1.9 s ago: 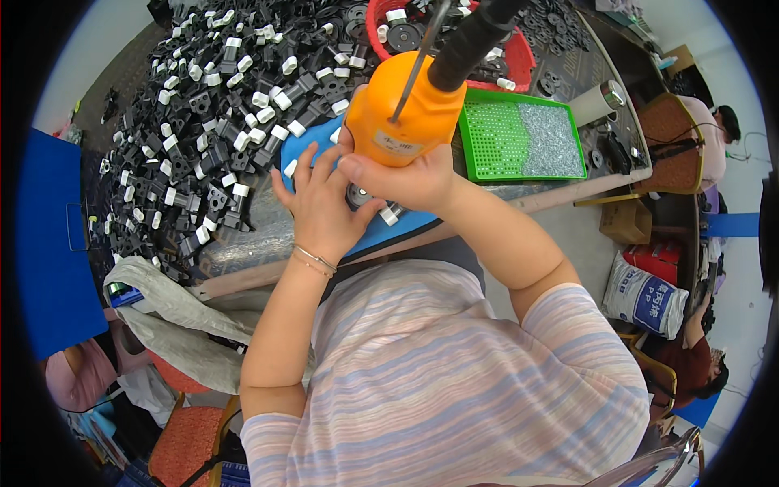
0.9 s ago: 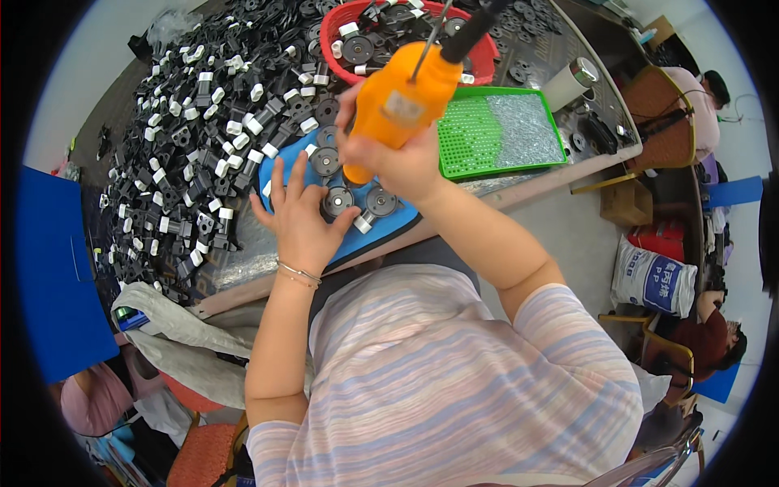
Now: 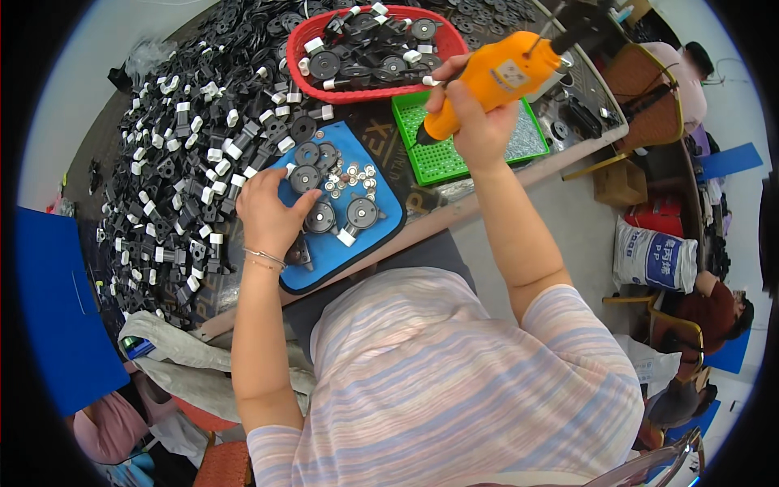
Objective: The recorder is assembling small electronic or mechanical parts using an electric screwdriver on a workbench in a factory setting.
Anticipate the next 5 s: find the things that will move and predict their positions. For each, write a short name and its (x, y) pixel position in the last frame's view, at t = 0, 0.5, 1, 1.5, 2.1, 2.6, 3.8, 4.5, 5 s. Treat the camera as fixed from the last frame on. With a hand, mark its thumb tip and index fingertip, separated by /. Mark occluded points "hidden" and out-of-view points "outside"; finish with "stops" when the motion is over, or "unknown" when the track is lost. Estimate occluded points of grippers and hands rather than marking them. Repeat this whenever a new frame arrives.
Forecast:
orange electric screwdriver: (493, 80) (493, 76) (491, 74) (488, 70) (488, 71) (482, 71) (285, 101) (493, 68) (493, 76)
left hand: (312, 195)/(283, 173) (313, 193)/(287, 172) (315, 193)/(291, 174) (316, 193)/(293, 171) (318, 193)/(293, 163) (319, 192)/(294, 167) (323, 189)/(310, 165) (321, 193)/(303, 166) (318, 194)/(301, 167)
right hand: (446, 87)/(449, 63) (451, 77)/(461, 58) (451, 76)/(457, 61) (447, 73)/(452, 57) (447, 74)/(454, 57) (444, 73)/(451, 59) (253, 161)/(248, 120) (442, 70)/(447, 51) (451, 76)/(459, 61)

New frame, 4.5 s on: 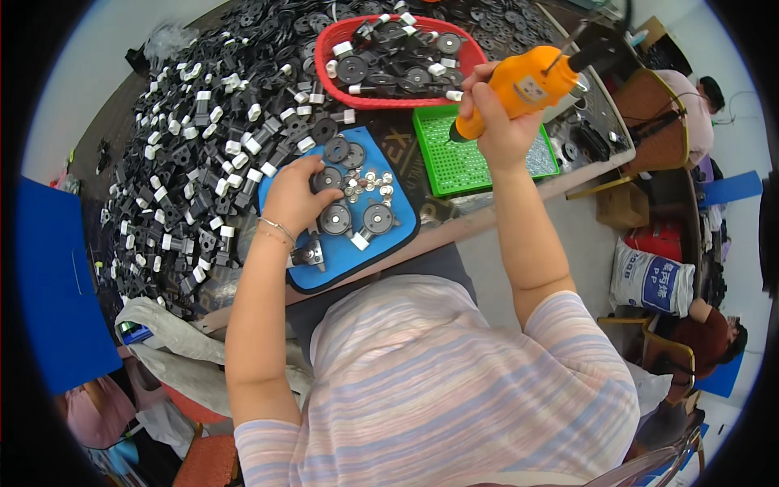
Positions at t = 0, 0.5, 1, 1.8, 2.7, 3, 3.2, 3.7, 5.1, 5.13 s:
orange electric screwdriver: (516, 90) (514, 96) (539, 98) (274, 144) (311, 133) (527, 107) (532, 111) (525, 107) (417, 151) (418, 153)
left hand: (336, 196)/(319, 167) (332, 197)/(317, 169) (288, 229)/(263, 192) (307, 228)/(286, 201) (302, 228)/(282, 200) (297, 226)/(278, 199) (293, 226)/(275, 200) unknown
right hand: (468, 88)/(474, 69) (474, 93)/(483, 79) (502, 86)/(508, 74) (237, 193)/(234, 162) (281, 203)/(262, 167) (477, 104)/(482, 85) (492, 105)/(502, 91) (488, 102)/(495, 93) (363, 183)/(356, 150) (375, 181)/(367, 147)

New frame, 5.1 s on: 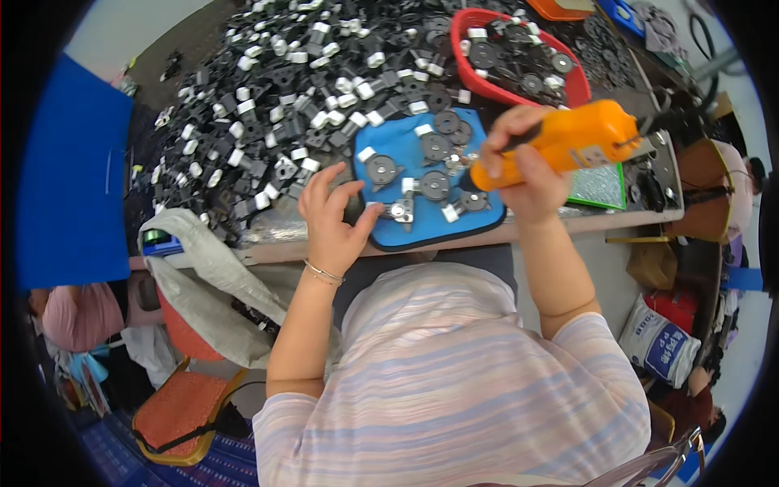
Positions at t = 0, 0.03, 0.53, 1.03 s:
orange electric screwdriver: (562, 142) (562, 144) (578, 155) (614, 180)
left hand: (376, 212)/(359, 189) (364, 208)/(347, 187) (391, 171)/(383, 157) (446, 130)/(430, 107)
right hand: (510, 153)/(506, 123) (520, 155)/(515, 124) (555, 160)/(545, 132) (583, 181)/(579, 157)

